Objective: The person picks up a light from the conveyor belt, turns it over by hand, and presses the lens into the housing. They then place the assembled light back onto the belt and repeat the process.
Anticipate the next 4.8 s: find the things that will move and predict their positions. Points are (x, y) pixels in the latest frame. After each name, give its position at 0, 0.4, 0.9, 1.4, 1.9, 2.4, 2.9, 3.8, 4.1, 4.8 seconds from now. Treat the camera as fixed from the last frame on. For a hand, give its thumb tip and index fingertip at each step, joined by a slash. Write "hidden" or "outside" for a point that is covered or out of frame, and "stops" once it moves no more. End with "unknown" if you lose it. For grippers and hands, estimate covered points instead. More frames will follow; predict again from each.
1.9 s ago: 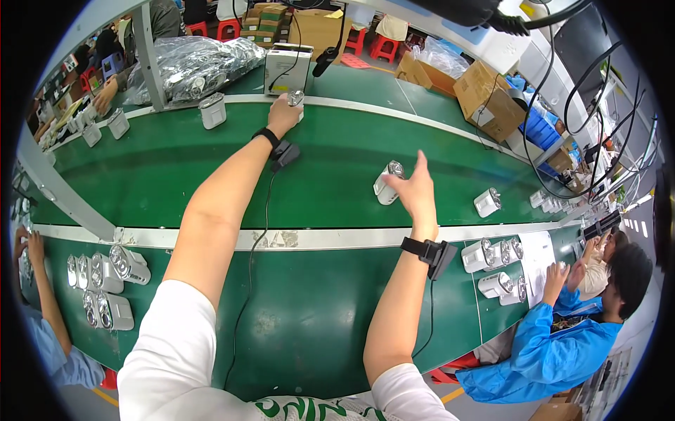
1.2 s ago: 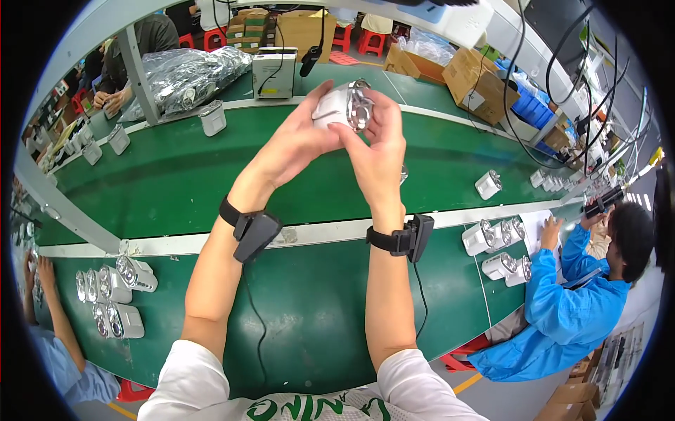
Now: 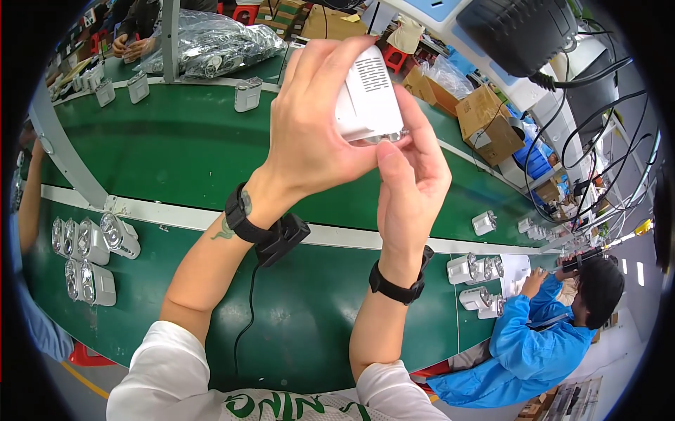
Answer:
white light with chrome lens: (368, 97) (369, 99) (369, 95) (369, 96) (366, 108) (351, 90) (374, 124) (371, 126) (365, 128) (197, 185)
left hand: (389, 130)/(372, 41) (384, 132)/(380, 45) (378, 128)/(376, 40) (384, 133)/(384, 35) (376, 137)/(380, 49) (370, 110)/(359, 52) (368, 104)/(402, 85) (331, 152)/(387, 76) (325, 149)/(383, 77) (457, 206)/(415, 112)
right hand: (380, 143)/(404, 90) (381, 150)/(406, 94) (375, 142)/(401, 92) (373, 143)/(405, 90) (375, 148)/(403, 95) (372, 131)/(394, 93) (359, 138)/(407, 92) (332, 161)/(408, 80) (326, 169)/(402, 82) (213, 189)/(224, 158)

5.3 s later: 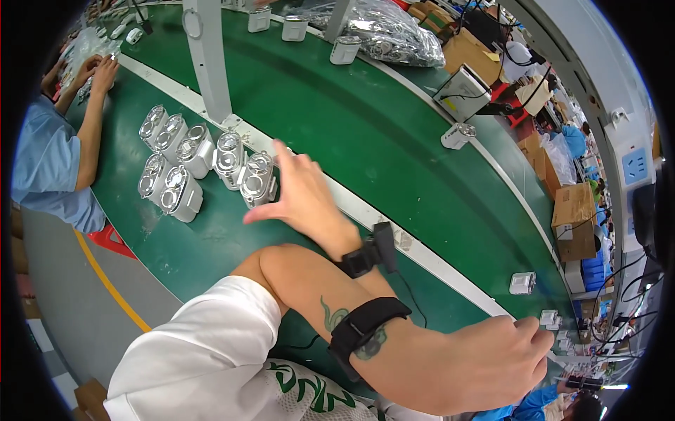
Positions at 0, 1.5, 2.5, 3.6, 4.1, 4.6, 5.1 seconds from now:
white light with chrome lens: (458, 136) (508, 180) (552, 178) (547, 187) (496, 244) (527, 262) (527, 262)
white light with chrome lens: (345, 49) (345, 49) (345, 49) (345, 49) (400, 72) (443, 100) (551, 208)
left hand: (512, 376)/(523, 357) (508, 177)/(497, 145) (517, 178)/(545, 131) (520, 179)/(506, 137) (395, 82)/(379, 53) (427, 103)/(421, 79) (480, 172)/(500, 135)
right hand: (255, 208)/(285, 146) (495, 183)/(510, 176) (523, 189)/(532, 160) (498, 180)/(541, 162) (471, 232)/(497, 219) (488, 204)/(523, 201) (489, 167)/(521, 160)

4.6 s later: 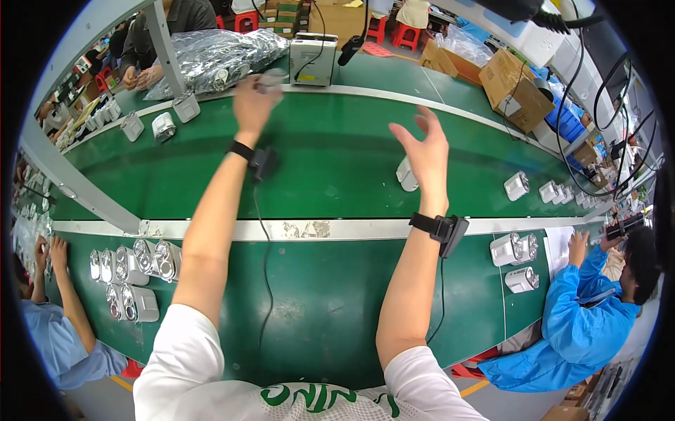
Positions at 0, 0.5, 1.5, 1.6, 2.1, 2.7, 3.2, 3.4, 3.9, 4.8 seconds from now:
white light with chrome lens: (268, 86) (349, 99) (306, 79) (311, 78) (303, 80) (295, 81) (284, 84) (282, 79) (274, 80) (261, 84)
left hand: (281, 93)/(263, 78) (347, 118)/(336, 71) (334, 82)/(301, 47) (343, 89)/(301, 38) (344, 98)/(322, 42) (333, 99)/(319, 44) (335, 103)/(322, 54) (340, 99)/(325, 42) (332, 102)/(313, 38) (323, 90)/(297, 44)
right hand: (388, 137)/(426, 108) (342, 109)/(375, 75) (331, 113)/(347, 73) (342, 106)/(352, 62) (334, 105)/(337, 59) (328, 111)/(335, 56) (337, 108)/(339, 61) (338, 107)/(342, 53) (321, 116)/(338, 51) (315, 106)/(326, 53)

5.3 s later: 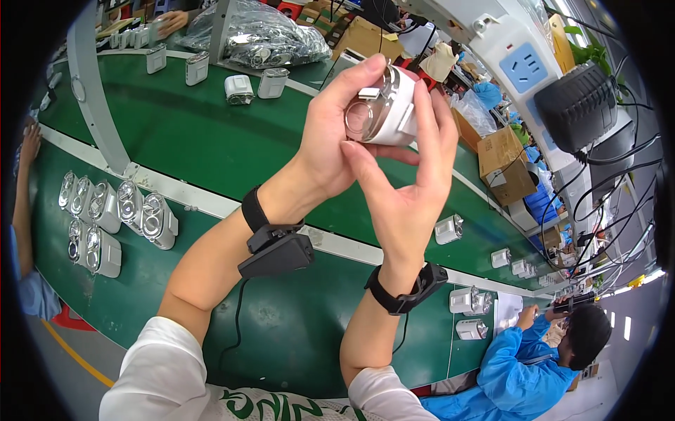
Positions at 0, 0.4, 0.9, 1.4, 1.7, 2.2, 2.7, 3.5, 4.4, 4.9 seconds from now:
white light with chrome lens: (384, 106) (388, 115) (394, 122) (408, 110) (413, 111) (416, 114) (404, 109) (395, 100) (400, 210) (405, 212)
white light with chrome lens: (238, 89) (238, 89) (238, 89) (238, 89) (238, 89) (238, 89) (238, 89) (238, 89) (289, 104) (314, 117)
left hand: (368, 57)/(415, 77) (387, 62)/(418, 88) (419, 104)/(418, 85) (423, 147)/(427, 88) (423, 149)/(437, 92) (422, 153)/(445, 102) (406, 139)/(421, 103) (403, 126)/(411, 91) (293, 118)/(285, 82) (321, 114)/(309, 107)
right hand: (353, 144)/(424, 85) (353, 152)/(421, 89) (400, 152)/(447, 96) (419, 159)/(441, 109) (420, 157)/(449, 108) (429, 165)/(451, 115) (414, 151)/(430, 110) (401, 145)/(424, 105) (399, 212)/(409, 193) (399, 219)/(412, 199)

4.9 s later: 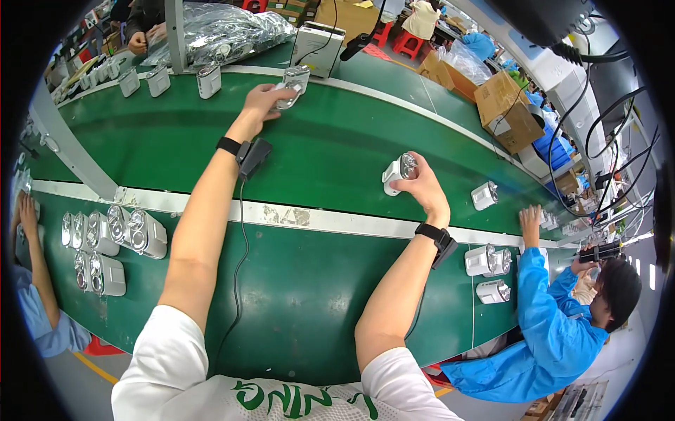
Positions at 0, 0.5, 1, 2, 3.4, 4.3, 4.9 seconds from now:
white light with chrome lens: (400, 174) (178, 196) (152, 290) (123, 264) stops
white light with chrome lens: (286, 96) (313, 110) (315, 120) (322, 124) (317, 126) (381, 157) (428, 196)
white light with chrome lens: (296, 78) (296, 78) (296, 78) (296, 78) (296, 78) (296, 78) (367, 101)
left hand: (290, 90)/(280, 87) (319, 92)/(333, 92) (330, 107)/(337, 110) (343, 134)/(334, 112) (343, 137)/(327, 97) (387, 141)/(362, 127) (372, 106)/(364, 88)
right hand: (395, 183)/(407, 159) (178, 224)/(192, 175) (167, 305)/(151, 259) (339, 127)/(341, 107) (344, 138)/(343, 121) (377, 164)/(405, 128) (424, 213)/(438, 173)

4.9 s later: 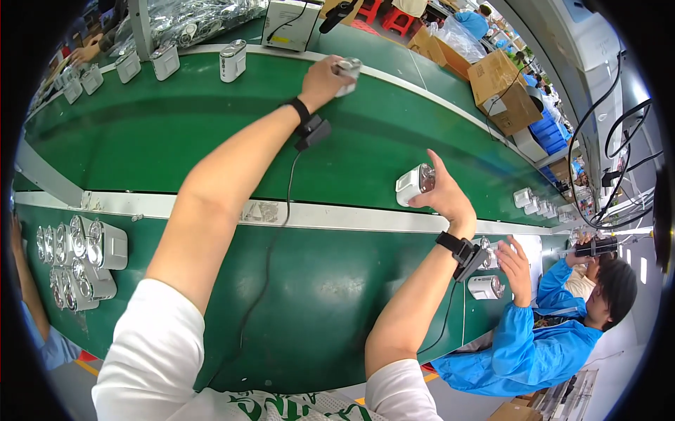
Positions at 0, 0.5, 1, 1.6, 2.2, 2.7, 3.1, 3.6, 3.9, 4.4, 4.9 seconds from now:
white light with chrome lens: (345, 76) (371, 103) (346, 81) (312, 57) (309, 59) (296, 56) (254, 56) (207, 59) (194, 67) (344, 113) (400, 184)
white light with chrome lens: (232, 61) (232, 61) (232, 61) (232, 61) (232, 61) (232, 61) (232, 61) (232, 61) (232, 61) (232, 61) (299, 61)
left hand: (353, 82)/(344, 63) (374, 116)/(370, 62) (374, 80)/(361, 56) (375, 69)/(335, 27) (372, 95)/(359, 19) (381, 93)/(359, 18) (389, 87)/(354, 4) (392, 83)/outside (397, 86)/outside (388, 94)/(369, 86) (305, 74)/(283, 51)
right hand: (411, 201)/(427, 156) (356, 111)/(393, 77) (355, 107)/(397, 62) (388, 87)/(401, 59) (379, 99)/(390, 60) (380, 97)/(394, 63) (364, 102)/(396, 57) (373, 102)/(402, 48) (376, 101)/(399, 52) (353, 128)/(408, 68) (399, 186)/(414, 146)

